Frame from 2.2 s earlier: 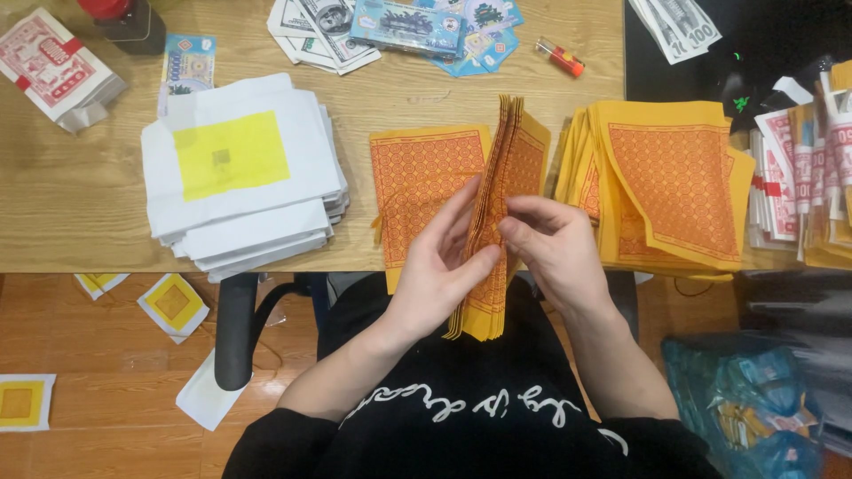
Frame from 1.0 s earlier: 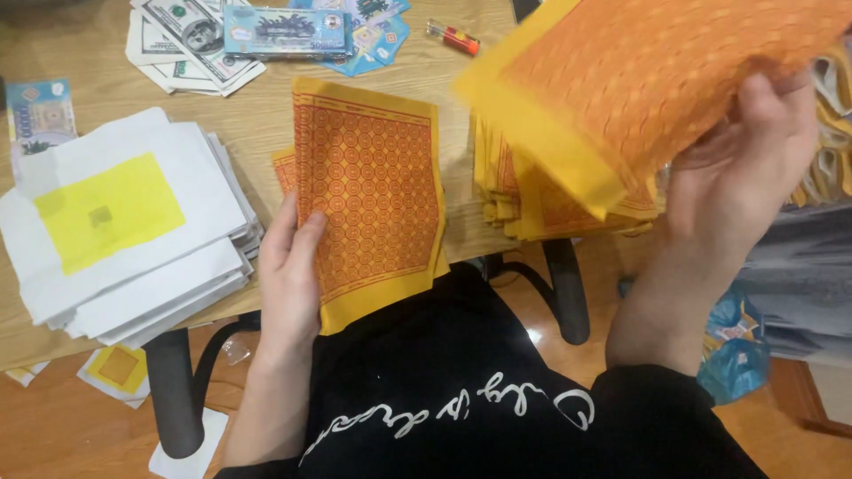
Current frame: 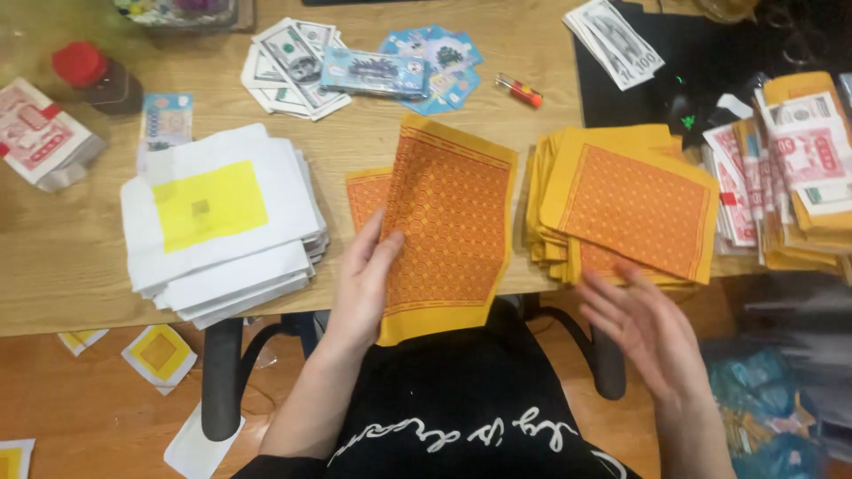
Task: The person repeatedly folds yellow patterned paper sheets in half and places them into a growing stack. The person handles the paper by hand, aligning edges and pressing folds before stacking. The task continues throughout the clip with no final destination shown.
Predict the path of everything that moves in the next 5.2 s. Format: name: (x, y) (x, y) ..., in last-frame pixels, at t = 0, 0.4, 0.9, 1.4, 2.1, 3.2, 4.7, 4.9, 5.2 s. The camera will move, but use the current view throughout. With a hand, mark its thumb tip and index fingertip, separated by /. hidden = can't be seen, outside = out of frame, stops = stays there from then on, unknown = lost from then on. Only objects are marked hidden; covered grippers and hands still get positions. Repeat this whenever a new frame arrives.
yellow patterned paper bundle: (446, 229) (493, 247) (653, 204) (641, 195) (639, 191) (635, 201) stops
yellow patterned paper bundle: (369, 197) (369, 197) (369, 197) (369, 197) (426, 221) (388, 188) hidden (180, 357) (440, 197)
left hand: (399, 236)/(386, 205) (464, 243)/(448, 210) (606, 287)/(643, 247) (564, 255)/(586, 232) (451, 246)/(466, 220) (342, 242)/(355, 214) unknown
right hand: (627, 288)/(618, 281) (509, 329)/(548, 280) (668, 265)/(658, 246) (635, 259)/(608, 288) (673, 185)/(675, 166) (482, 228)/(477, 194) outside/(168, 474) (331, 435)/(291, 400) (504, 293)/(518, 262)

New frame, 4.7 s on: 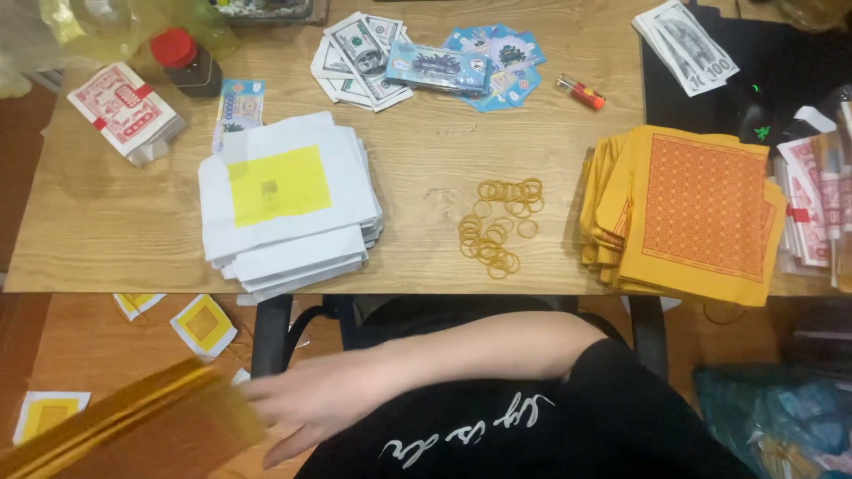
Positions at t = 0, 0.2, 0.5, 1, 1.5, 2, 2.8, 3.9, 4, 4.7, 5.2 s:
yellow patterned paper bundle: hidden (251, 331) (511, 196) (543, 232) (555, 221) (540, 236) (534, 247) (528, 249) (528, 249) (525, 247) (503, 226)
thin bunch of yellow patterned sheets: hidden hidden hidden hidden hidden hidden hidden hidden hidden (540, 229) (592, 211)
right hand: (270, 460)/(229, 440) (381, 422)/(344, 383) (560, 298)/(578, 269) (585, 252)/(597, 265) (525, 280)/(552, 203) (523, 293)/(563, 194) (523, 293)/(555, 197) (525, 291)/(550, 202) (527, 288)/(550, 202) (525, 285)/(550, 204) (627, 239)/(640, 182)

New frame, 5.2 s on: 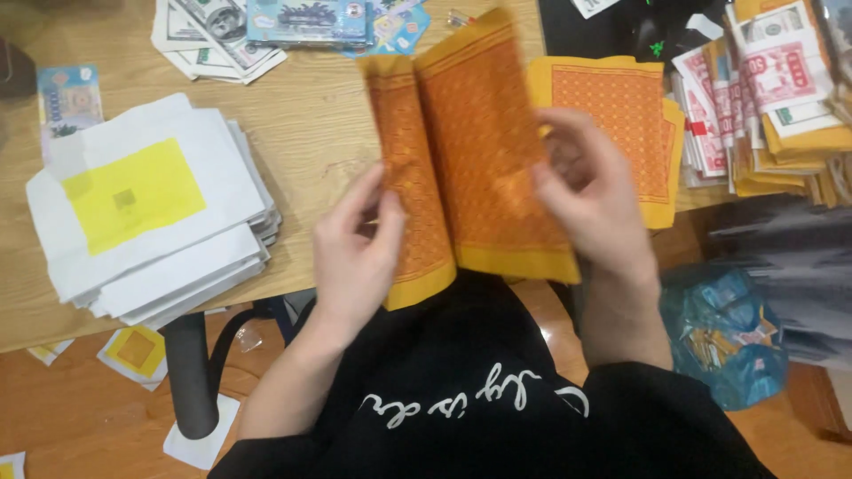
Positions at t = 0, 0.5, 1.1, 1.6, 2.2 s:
yellow patterned paper bundle: (410, 186) (387, 170) (611, 152) (636, 127) (629, 129)
thin bunch of yellow patterned sheets: (495, 153) (627, 140) (684, 140) hidden hidden
left hand: (398, 196)/(391, 160) (373, 180)/(374, 148) (599, 196)/(624, 164) (548, 172)/(552, 137) (637, 189)/(643, 143)
right hand: (537, 177)/(538, 112) (635, 185)/(645, 182) (607, 271)/(629, 172) (681, 160)/(688, 130) (676, 83)/(685, 57)

